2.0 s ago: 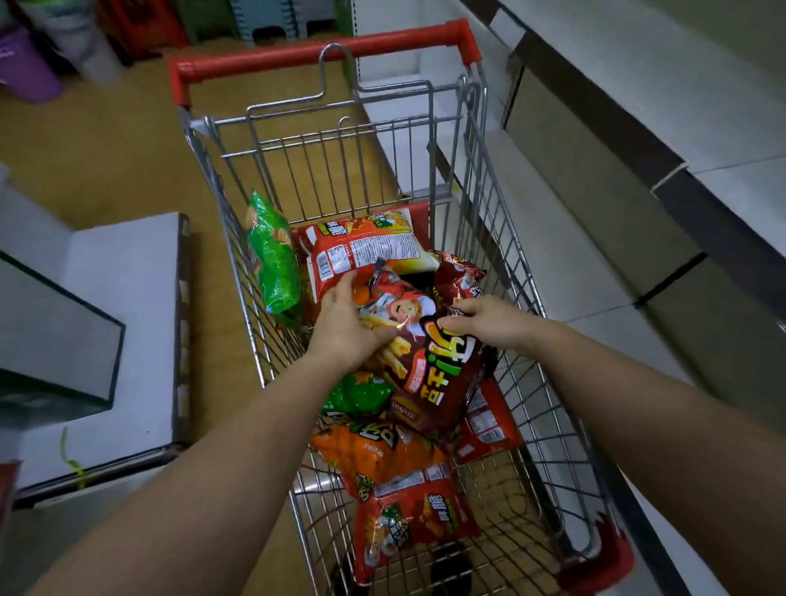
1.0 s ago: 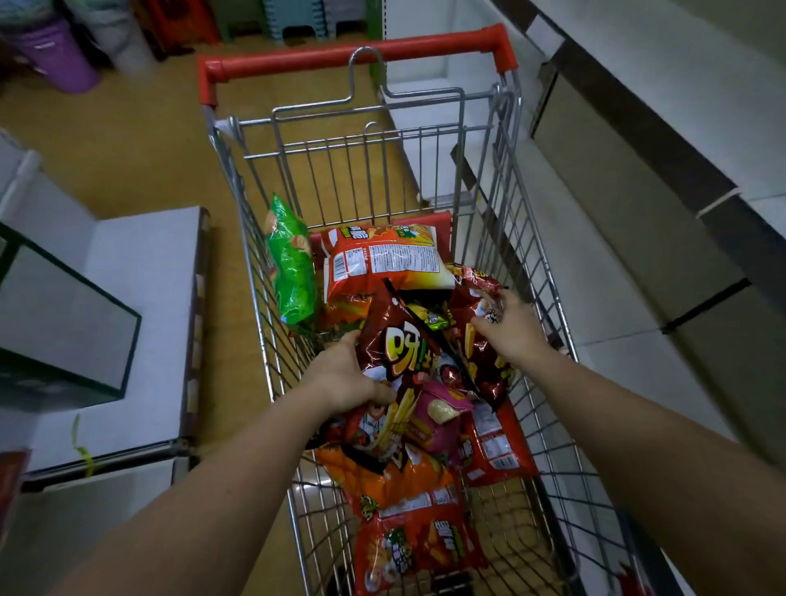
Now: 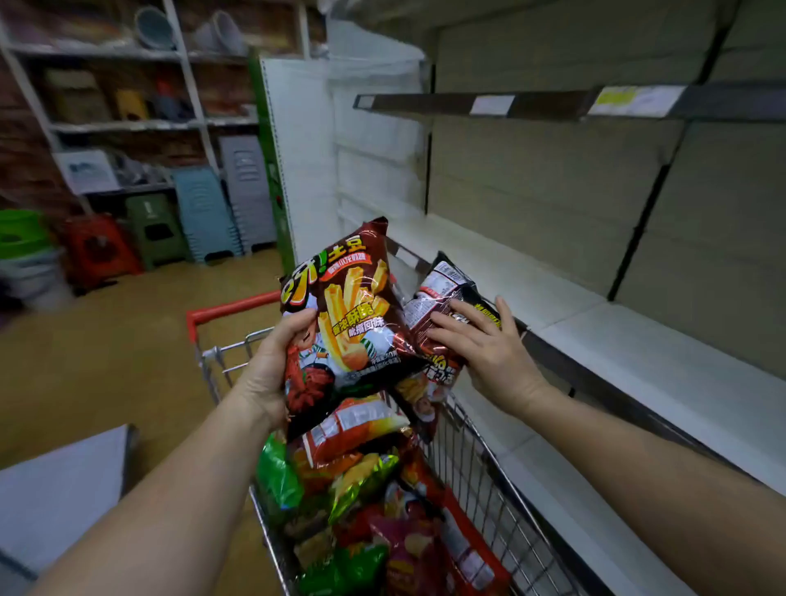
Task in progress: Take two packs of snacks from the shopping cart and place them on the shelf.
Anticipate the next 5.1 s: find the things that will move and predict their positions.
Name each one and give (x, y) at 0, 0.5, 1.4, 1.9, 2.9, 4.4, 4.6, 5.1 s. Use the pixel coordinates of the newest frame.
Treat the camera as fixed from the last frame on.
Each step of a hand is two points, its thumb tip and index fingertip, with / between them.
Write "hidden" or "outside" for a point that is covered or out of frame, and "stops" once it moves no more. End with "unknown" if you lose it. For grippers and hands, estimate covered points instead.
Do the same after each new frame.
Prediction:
dark brown potato sticks bag: (345, 320) (478, 217) hidden hidden hidden hidden hidden hidden
dark brown potato sticks bag: (440, 326) (614, 342) hidden hidden hidden hidden hidden hidden
left hand: (334, 309)/(353, 323) (419, 206)/(484, 213) unknown
right hand: (473, 352)/(432, 325) (656, 378)/(638, 316) unknown

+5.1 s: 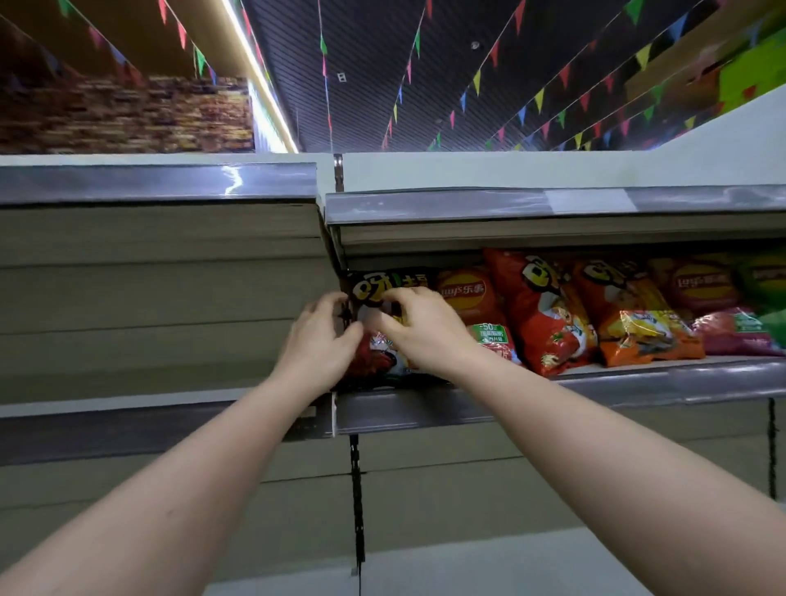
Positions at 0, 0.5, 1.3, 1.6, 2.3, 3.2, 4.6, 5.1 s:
left hand: (359, 317)/(344, 287) outside unknown
right hand: (369, 309)/(381, 289) outside unknown

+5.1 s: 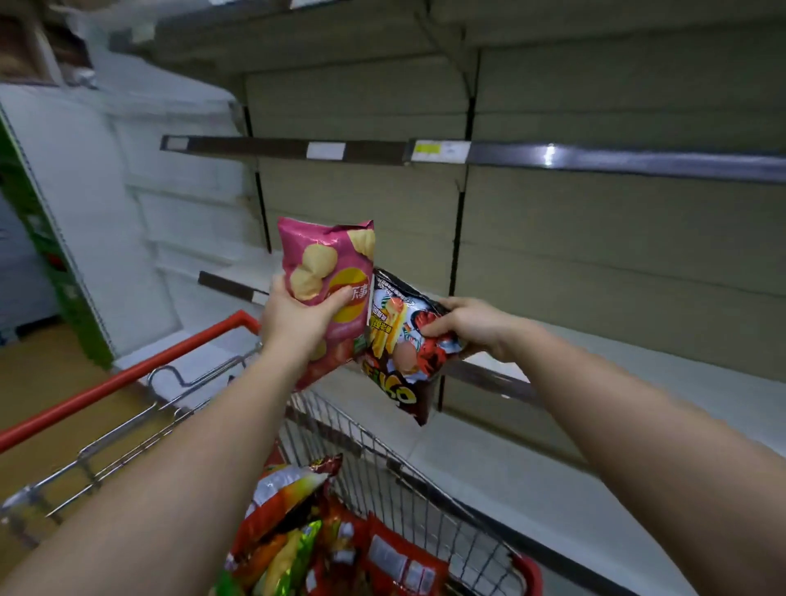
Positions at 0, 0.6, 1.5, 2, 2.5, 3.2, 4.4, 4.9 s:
pink Lay's chips bag: (328, 295) (606, 235) outside hidden hidden hidden outside outside
dark brown potato sticks bag: (405, 344) (759, 213) outside hidden hidden hidden hidden outside
left hand: (354, 282)/(309, 271) (606, 160)/(578, 191) outside unknown
right hand: (420, 334)/(415, 317) (747, 284)/(742, 225) unknown

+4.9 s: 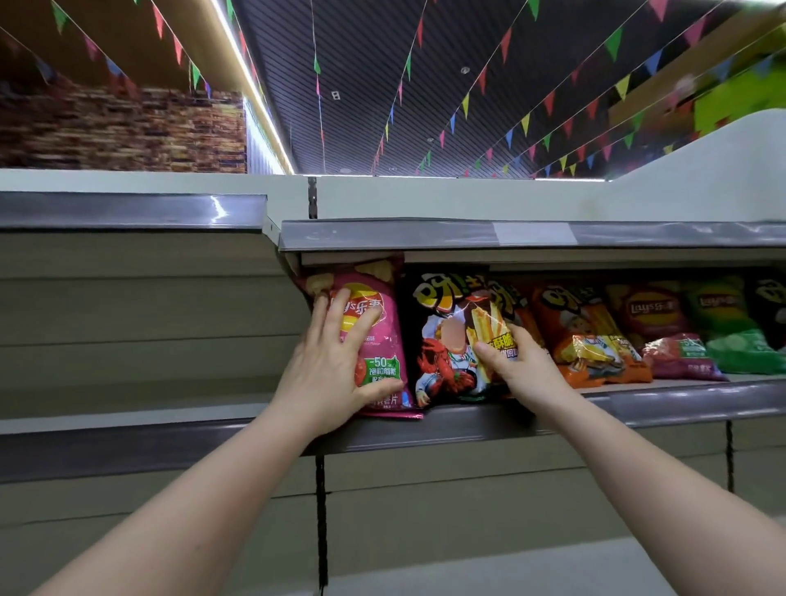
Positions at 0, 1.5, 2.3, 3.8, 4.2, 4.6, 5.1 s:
left hand: (403, 377)/(376, 296) (395, 343)/(376, 292) unknown
right hand: (473, 340)/(496, 320) (406, 337)/(422, 288) unknown

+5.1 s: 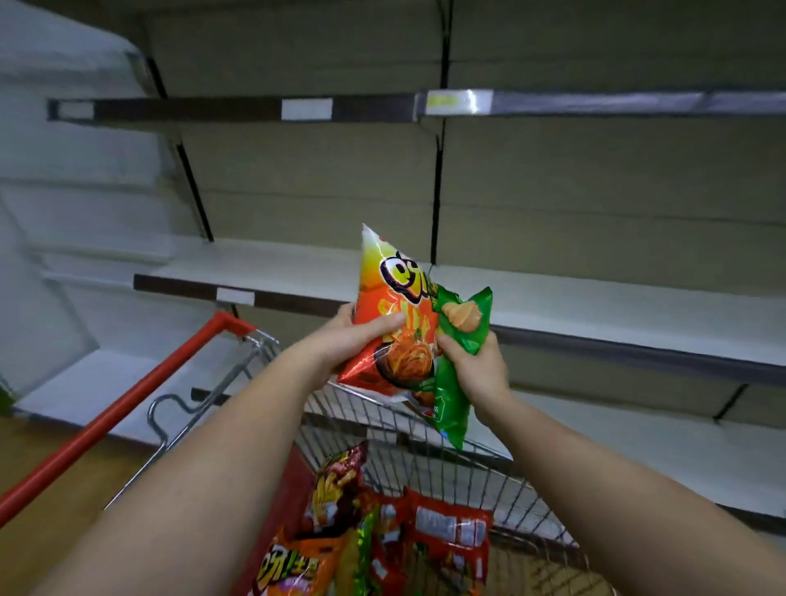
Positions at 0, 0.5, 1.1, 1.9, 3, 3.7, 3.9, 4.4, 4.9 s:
orange and white potato sticks bag: (393, 322) (541, 206) outside hidden hidden hidden hidden hidden hidden
green Lay's chips bag: (454, 362) (652, 292) outside hidden hidden hidden hidden hidden hidden
left hand: (409, 318)/(377, 307) (539, 191)/(523, 191) outside unknown
right hand: (434, 330)/(457, 327) (636, 262)/(664, 256) outside unknown

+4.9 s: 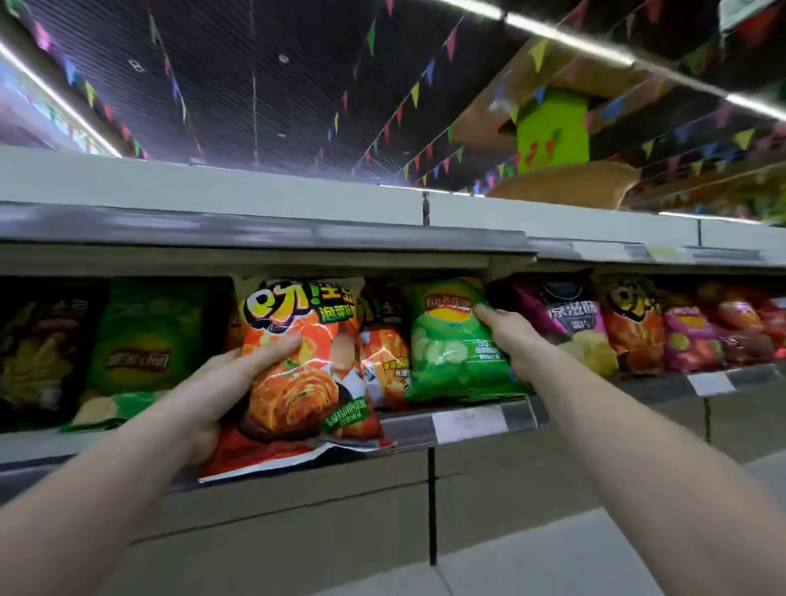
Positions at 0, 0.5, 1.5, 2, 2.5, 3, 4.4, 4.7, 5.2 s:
orange and white potato sticks bag: (301, 372) (333, 369) (235, 353) (230, 353) (197, 358) (213, 363) hidden hidden hidden
dark red potato sticks bag: (384, 348) (384, 348) (348, 358) (357, 341) (357, 341) (357, 341) hidden hidden hidden
left hand: (318, 348)/(306, 355) (343, 355)/(311, 355) (248, 318)/(226, 329) (249, 334)/(229, 353) (195, 324)/(161, 316) outside unknown
right hand: (469, 307)/(468, 318) (463, 321)/(478, 316) (329, 307)/(333, 299) (260, 349)/(282, 302) (224, 341)/(258, 295) outside unknown

